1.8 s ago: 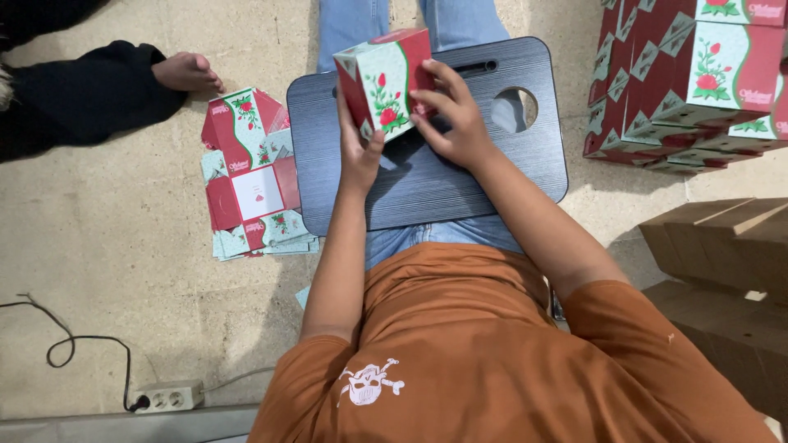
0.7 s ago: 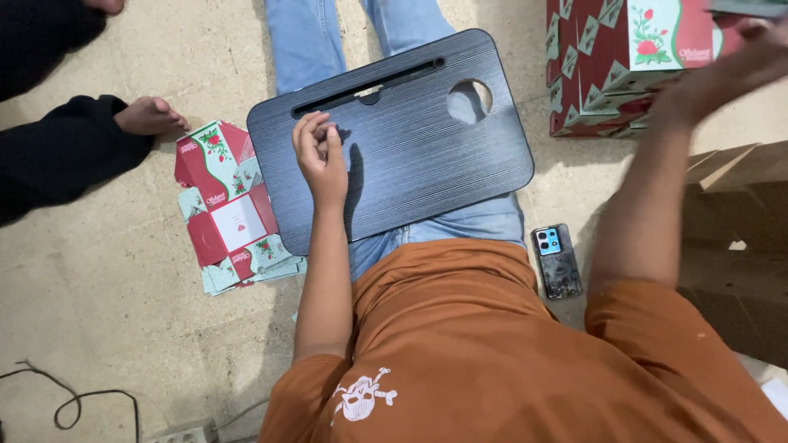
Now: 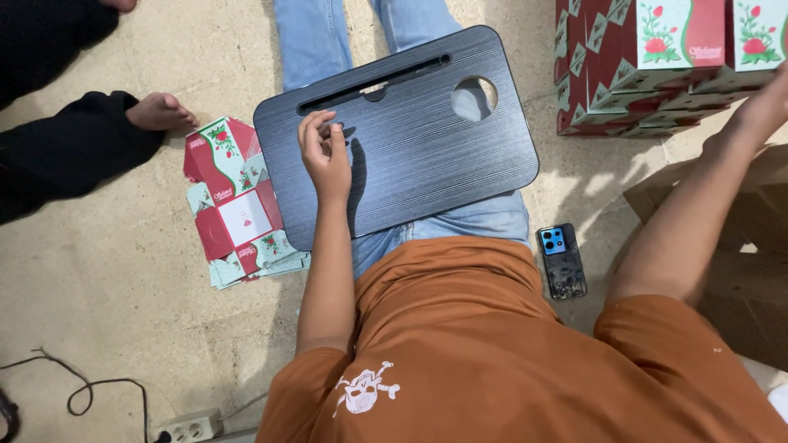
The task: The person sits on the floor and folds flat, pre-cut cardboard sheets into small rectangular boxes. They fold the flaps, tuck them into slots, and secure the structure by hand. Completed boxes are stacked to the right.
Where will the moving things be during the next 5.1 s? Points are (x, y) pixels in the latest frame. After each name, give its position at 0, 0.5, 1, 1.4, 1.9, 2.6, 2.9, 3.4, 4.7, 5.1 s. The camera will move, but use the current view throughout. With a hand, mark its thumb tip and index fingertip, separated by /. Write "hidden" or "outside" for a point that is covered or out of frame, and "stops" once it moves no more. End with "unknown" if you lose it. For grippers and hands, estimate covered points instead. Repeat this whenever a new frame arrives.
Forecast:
folded red and mint rose-print box: (757, 37) (723, 51) stops
flat die-cut box sheet, white inside: (236, 197) (236, 197) (236, 197) (236, 197) (236, 197) (236, 197) (236, 197) (233, 206) (273, 77) (351, 98)
left hand: (333, 126)/(336, 116) (344, 130)/(347, 118) (357, 136)/(354, 122) (347, 133)/(346, 124) (297, 118)/(279, 100) (268, 215)/(223, 213) (276, 216)/(239, 219) (238, 249)/(204, 271) (298, 154)/(309, 143) (386, 173)/(395, 170)
right hand: outside/(773, 53) outside (394, 87)/(401, 54) (395, 82)/(404, 52) (380, 90)/(384, 49) (376, 98)/(380, 61) (378, 92)/(379, 64) (385, 96)/(382, 71) (387, 89)/(385, 67) (411, 68)/(407, 35)

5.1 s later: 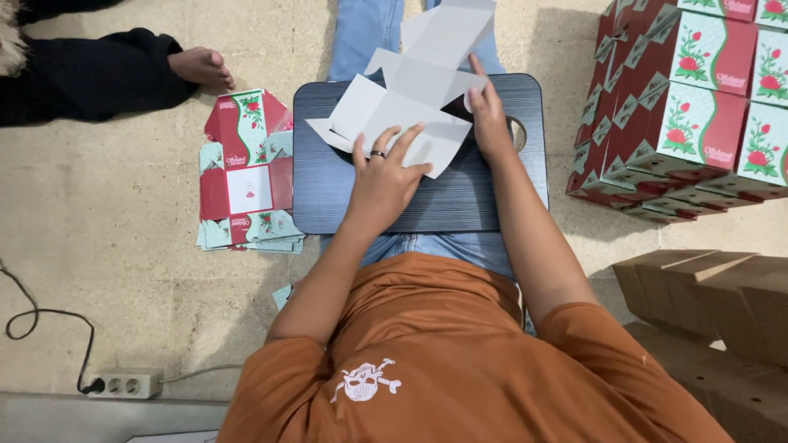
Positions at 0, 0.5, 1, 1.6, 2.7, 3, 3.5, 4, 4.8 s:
flat die-cut box sheet, white inside: (404, 98) (407, 108) (403, 116) (381, 117) (364, 124) (363, 124) (357, 131) stops
left hand: (419, 175)/(428, 175) (395, 129)/(407, 119) (399, 142)/(405, 111) (362, 120)/(370, 105) (432, 115)/(428, 100) (432, 118)/(444, 102) (411, 122)/(422, 107) stops
right hand: (470, 85)/(473, 56) (455, 101)/(469, 59) (487, 72)/(524, 43) (461, 99)/(486, 44) (475, 86)/(491, 56) (482, 100)/(489, 63) (420, 124)/(448, 73) (415, 121)/(450, 69) (421, 118)/(446, 76)

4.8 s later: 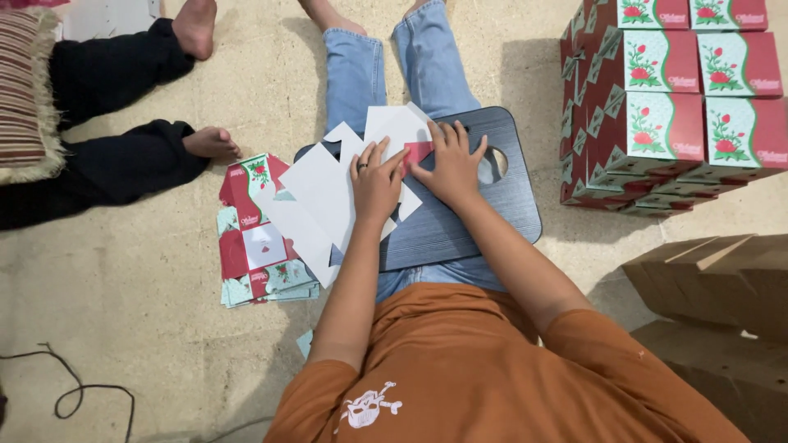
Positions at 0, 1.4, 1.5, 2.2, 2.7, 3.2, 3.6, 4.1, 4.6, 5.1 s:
dark grey lap desk: (416, 192) (416, 192) (408, 189) (389, 148) (307, 54) (373, 16) (384, 60) (406, 51) (406, 67) (409, 43)
flat die-cut box sheet, white inside: (351, 185) (347, 187) (349, 180) (310, 137) (173, 35) (318, 16) (341, 57) (365, 64) (364, 78) (369, 52)
left hand: (398, 166)/(409, 150) (297, 198)/(276, 185) (293, 214)/(250, 211) (262, 196)/(251, 198) (107, 83)/(101, 64) (271, 53)/(262, 66) (298, 83)/(284, 103) (320, 88)/(307, 98) (318, 101)/(305, 110) (312, 68)/(296, 81)
right hand: (412, 163)/(429, 123) (460, 186)/(465, 152) (493, 186)/(528, 156) (533, 148)/(536, 136) (532, 28)/outside outside (478, 31)/(500, 32) (491, 33)/(516, 34) (495, 57)/(514, 56) (504, 55)/(530, 48)

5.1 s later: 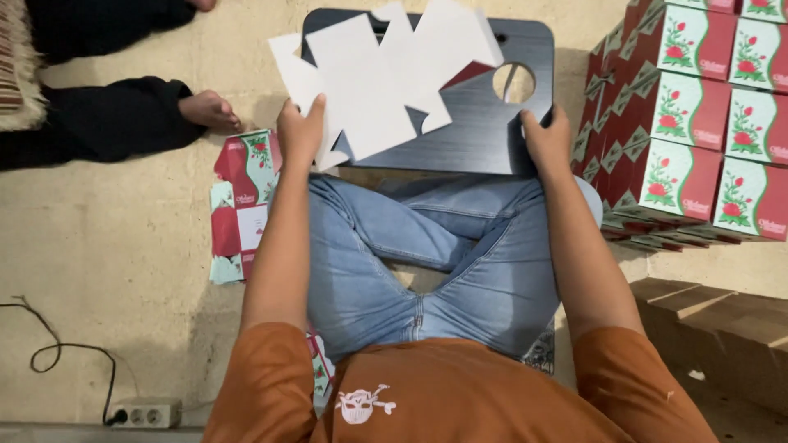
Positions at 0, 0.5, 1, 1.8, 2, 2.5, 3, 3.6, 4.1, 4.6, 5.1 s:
flat die-cut box sheet, white inside: (382, 81) (384, 102) (375, 94) (401, 97) (394, 100) (390, 95) (398, 107) (384, 110) (386, 108) stops
left hand: (320, 95)/(301, 101) (330, 121)/(305, 126) (338, 134)/(311, 109) (346, 147)/(319, 129) (342, 155)/(336, 143) (338, 133)/(309, 126) (334, 128)/(304, 116) (444, 115)/(459, 99) (450, 110)/(454, 99) (448, 113)/(455, 105) (452, 115)/(458, 107)
right hand: (520, 110)/(548, 103) (511, 107)/(539, 98) (451, 74)/(444, 61) (487, 88)/(488, 62) (482, 96)/(472, 73) (476, 112)/(467, 95) (477, 111)/(478, 84) (471, 99)/(463, 76) (458, 99)/(481, 65) (491, 82)/(492, 79) (476, 98)/(494, 81)

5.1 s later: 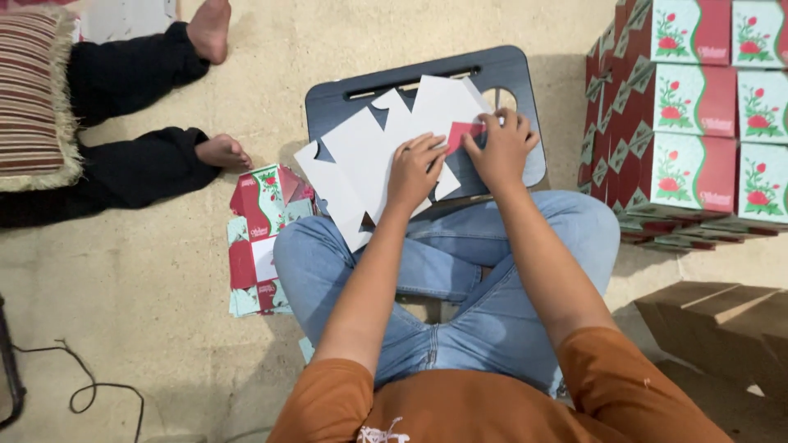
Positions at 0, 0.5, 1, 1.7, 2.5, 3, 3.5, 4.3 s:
left hand: (444, 156)/(450, 148) (446, 160)/(448, 146) (440, 152)/(447, 143) (439, 154)/(447, 145) (438, 159)/(445, 150) (438, 153)/(443, 145) (425, 148)/(438, 125) (409, 189)/(413, 174)
right hand: (467, 137)/(482, 121) (473, 130)/(479, 117) (449, 148)/(479, 106) (446, 153)/(481, 104) (472, 130)/(492, 99) (456, 151)/(459, 134) (460, 200)/(434, 165) (434, 202)/(425, 177)

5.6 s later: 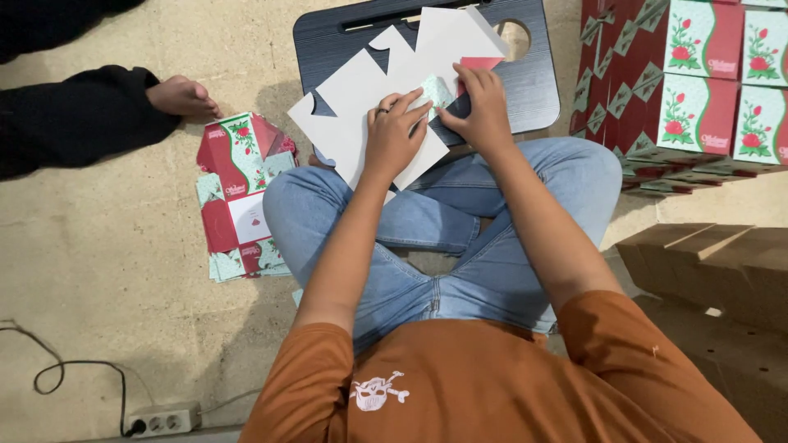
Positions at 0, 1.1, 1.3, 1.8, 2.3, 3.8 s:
left hand: (425, 121)/(433, 104) (426, 114)/(433, 105) (425, 116)/(433, 104) (425, 115)/(434, 104) (421, 114)/(433, 103) (426, 138)/(426, 114)
right hand: (438, 107)/(453, 67) (453, 94)/(449, 68) (431, 113)/(448, 69) (445, 102)/(455, 65) (446, 101)/(454, 64) (476, 148)/(430, 118)

